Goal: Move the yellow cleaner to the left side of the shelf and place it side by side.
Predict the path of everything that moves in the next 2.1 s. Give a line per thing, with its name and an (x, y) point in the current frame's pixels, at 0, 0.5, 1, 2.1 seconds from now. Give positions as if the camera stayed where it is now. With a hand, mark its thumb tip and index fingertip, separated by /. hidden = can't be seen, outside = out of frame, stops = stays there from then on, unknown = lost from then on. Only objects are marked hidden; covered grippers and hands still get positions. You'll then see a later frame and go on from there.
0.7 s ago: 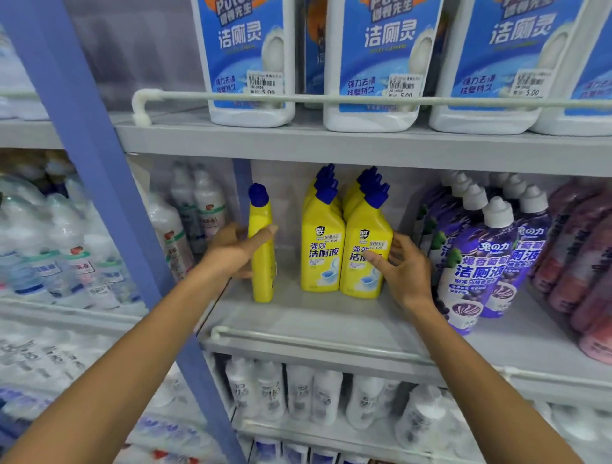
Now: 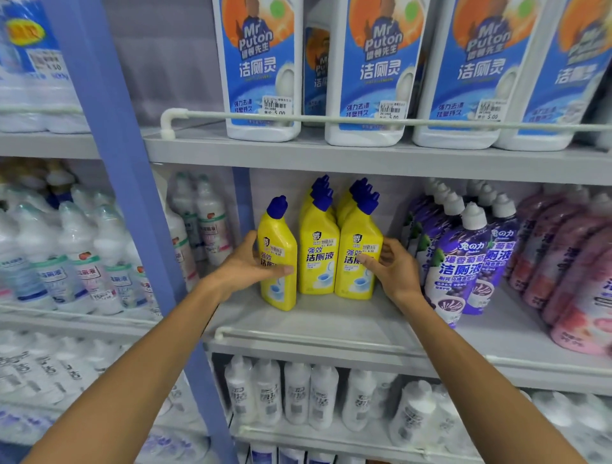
yellow cleaner bottle with blue cap: (277, 256) (315, 259) stops
left hand: (290, 269)/(275, 246) (329, 272)/(298, 255) (330, 265)/(300, 253) (321, 269)/(298, 255)

